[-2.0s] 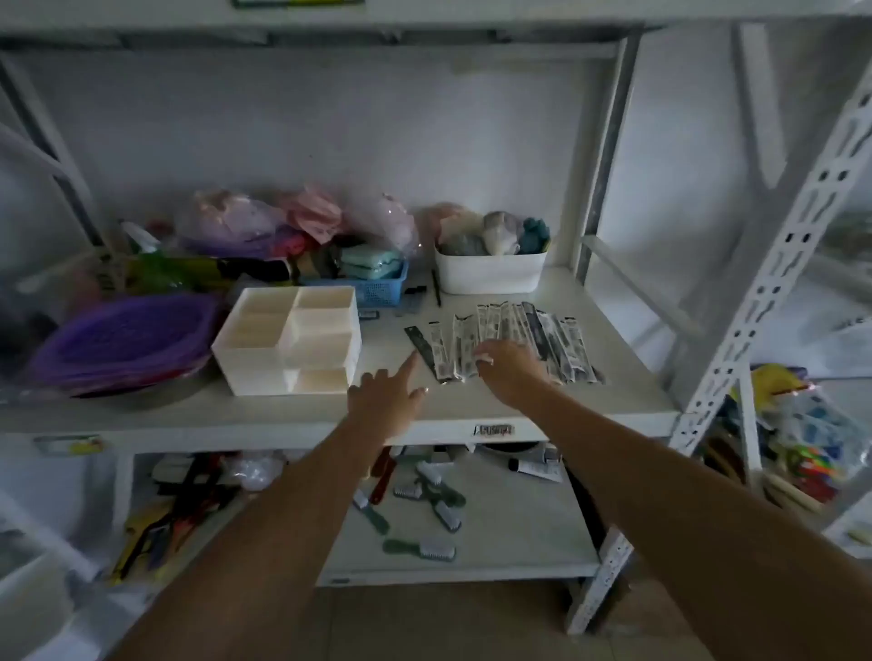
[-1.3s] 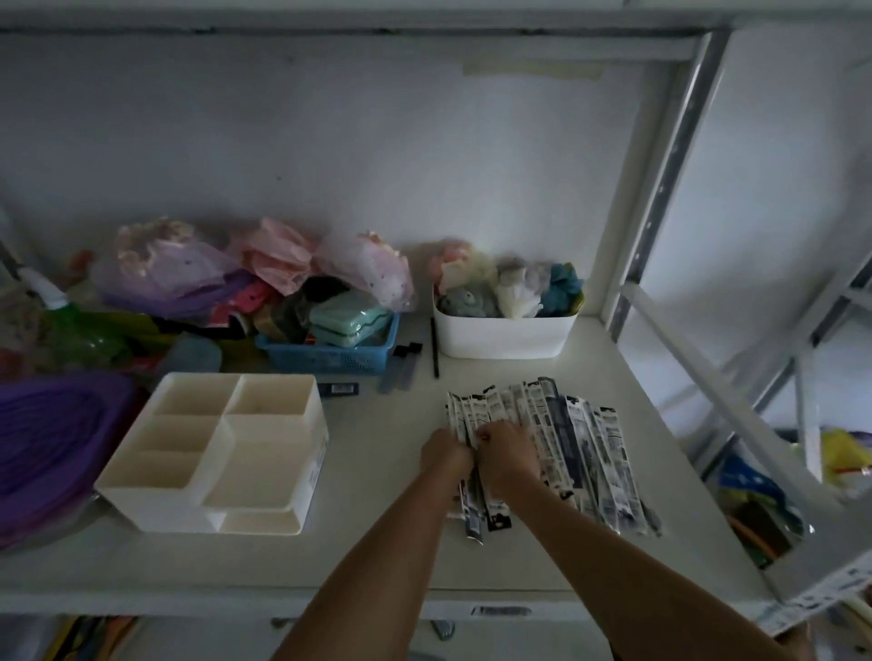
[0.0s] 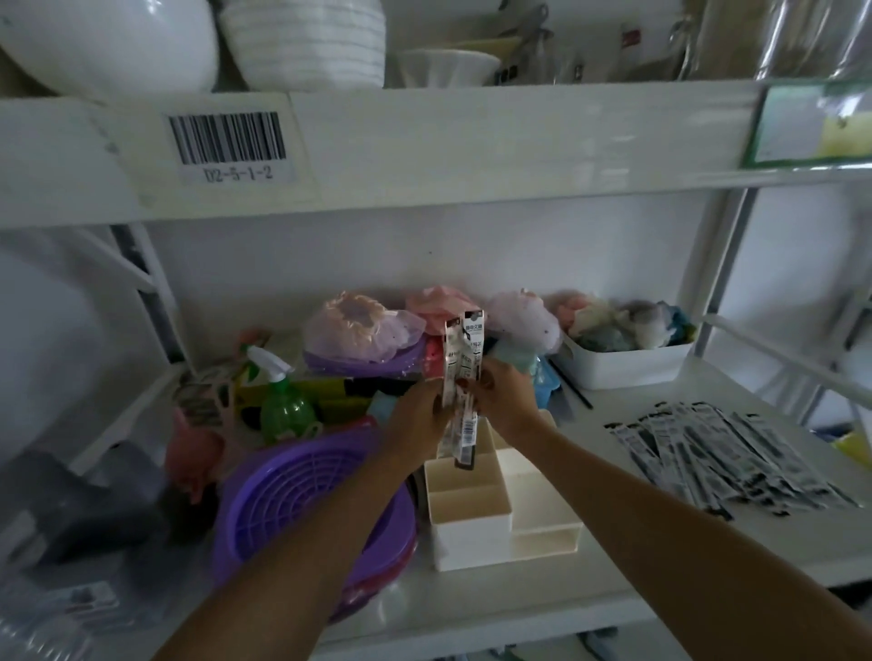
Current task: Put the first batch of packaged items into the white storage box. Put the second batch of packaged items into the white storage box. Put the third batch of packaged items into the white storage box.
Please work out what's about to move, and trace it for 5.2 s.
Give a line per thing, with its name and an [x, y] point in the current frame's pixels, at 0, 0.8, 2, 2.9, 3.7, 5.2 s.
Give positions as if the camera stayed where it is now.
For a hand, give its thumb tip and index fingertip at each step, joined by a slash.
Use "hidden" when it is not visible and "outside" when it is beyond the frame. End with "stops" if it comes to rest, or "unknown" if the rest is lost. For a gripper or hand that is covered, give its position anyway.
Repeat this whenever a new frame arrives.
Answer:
first bunch of slim pen refill packets: [462, 386] [461, 459] [461, 459] [461, 459] hidden hidden
second bunch of slim pen refill packets: [664, 457] [664, 457] [721, 421] [460, 412] [468, 440] [525, 431]
third bunch of slim pen refill packets: hidden hidden hidden [678, 462] [678, 462] [689, 446]
left hand: [455, 397]/[451, 394] [495, 370]/[482, 345] [725, 430]/[697, 430] [461, 426]/[443, 414] [487, 435]/[461, 380] [668, 461]/[668, 468]
right hand: [464, 383]/[466, 389] [495, 401]/[487, 376] [719, 413]/[738, 414] [463, 405]/[459, 394] [482, 397]/[482, 358] [661, 434]/[670, 462]

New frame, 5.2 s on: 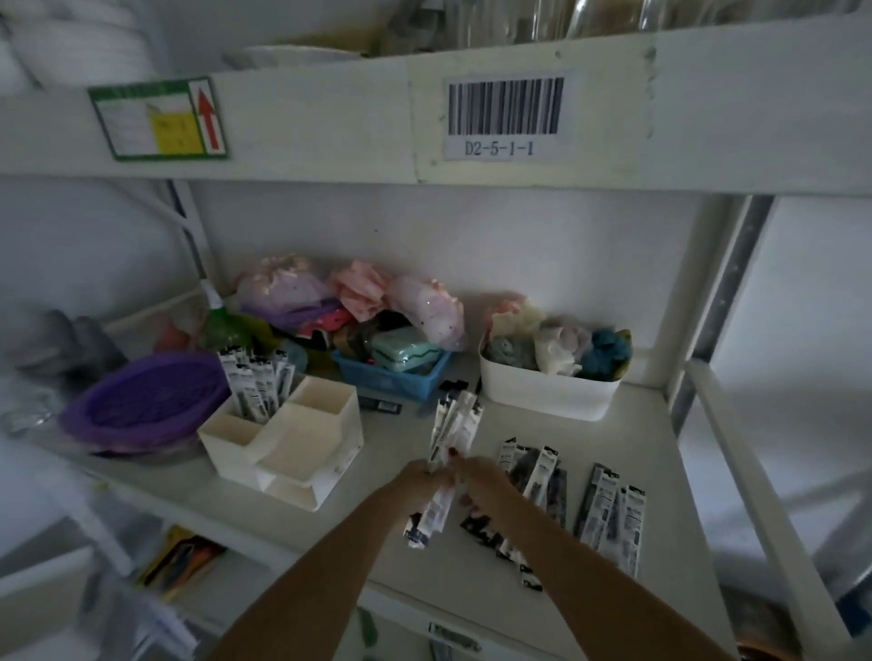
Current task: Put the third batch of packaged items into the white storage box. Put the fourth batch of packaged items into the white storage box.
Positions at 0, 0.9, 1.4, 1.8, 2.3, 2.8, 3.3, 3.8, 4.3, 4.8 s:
third bunch of slim pen refill packets: [444, 466] [237, 364] [271, 377] [265, 389] hidden hidden hidden hidden hidden hidden
fourth bunch of slim pen refill packets: [525, 497] [525, 497] [525, 497] [525, 497] [545, 514] [515, 459] [300, 377] [226, 364] [229, 369] [256, 383]
left hand: [448, 479]/[451, 487] [245, 390]/[254, 367] [264, 367]/[279, 342] [374, 387]/[388, 361] [536, 513]/[523, 499] [509, 482]/[515, 482] [294, 406]/[299, 390] [211, 355]/[219, 312] [220, 343]/[234, 293] [237, 380]/[249, 340]
right hand: [447, 449]/[450, 481] [248, 377]/[256, 367] [251, 409]/[279, 401] [379, 395]/[393, 386] [553, 526]/[541, 527] [505, 441]/[510, 476] [290, 375]/[292, 384] [236, 361]/[244, 364] [250, 373]/[256, 377] [238, 406]/[257, 384]

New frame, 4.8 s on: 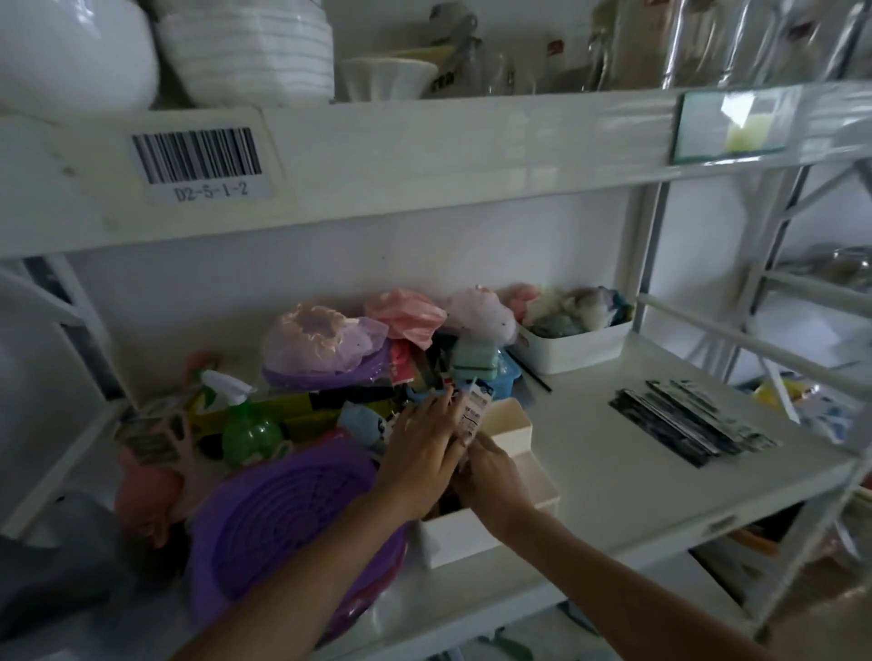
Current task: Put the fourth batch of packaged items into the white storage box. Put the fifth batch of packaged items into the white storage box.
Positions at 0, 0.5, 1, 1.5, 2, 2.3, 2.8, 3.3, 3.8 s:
fifth bunch of slim pen refill packets: [664, 425] [664, 425] [664, 425] [662, 424] [651, 418] [644, 399] [470, 406] [449, 427] hidden
left hand: [464, 430]/[463, 381] [428, 369]/[437, 374] [466, 472]/[438, 438] [692, 427]/[650, 428] [673, 411]/[681, 417] [664, 398]/[680, 404] [417, 466]/[412, 452] [477, 417]/[471, 403] [606, 395]/[589, 364]
right hand: [452, 465]/[446, 435] [512, 438]/[512, 415] [614, 426]/[605, 416] [704, 410]/[695, 414] [692, 389]/[694, 406] [648, 387]/[661, 392] [470, 403]/[494, 405] [442, 501]/[429, 461] [587, 433]/[583, 402]

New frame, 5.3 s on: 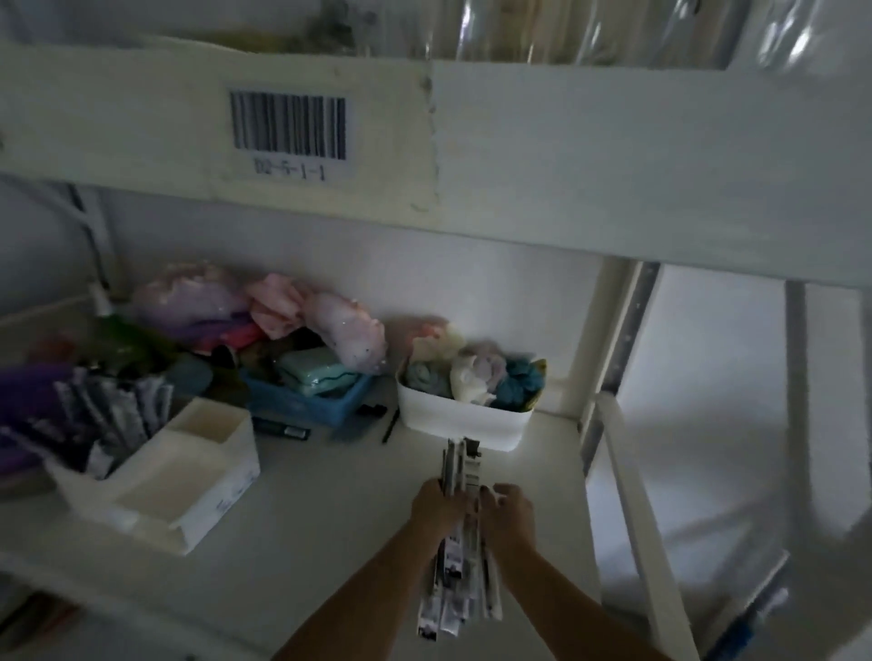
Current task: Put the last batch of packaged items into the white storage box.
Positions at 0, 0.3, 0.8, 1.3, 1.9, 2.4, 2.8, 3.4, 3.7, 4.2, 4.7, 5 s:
sixth bunch of slim pen refill packets: [458, 534] [367, 471] [104, 337] [125, 365] [78, 377] [74, 394] [86, 394] [75, 415] [70, 426] hidden hidden hidden
single slim pen refill packet: hidden hidden [429, 519] [429, 519] [429, 519] [429, 519] [429, 519] [429, 519] [429, 519] [473, 536] [280, 468] [72, 418]
left hand: [469, 495]/[468, 504] [373, 432]/[378, 434] [102, 335]/[113, 298] [92, 413]/[126, 358] [68, 443]/[94, 432] [71, 450]/[110, 417] [29, 411]/[47, 350] [139, 401]/[168, 347] [287, 471]/[314, 417] [454, 518]/[450, 505] [267, 472]/[266, 467] [42, 489]/[72, 482]
right hand: [483, 490]/[491, 491] [374, 404]/[379, 405] [69, 303]/[116, 293] [123, 352]/[100, 328] [104, 330]/[70, 334] [73, 359]/[57, 368] [90, 386]/[81, 386] [105, 442]/[121, 410] [296, 492]/[292, 466] [479, 565]/[508, 557] [306, 471]/[303, 463] [99, 397]/[89, 402]

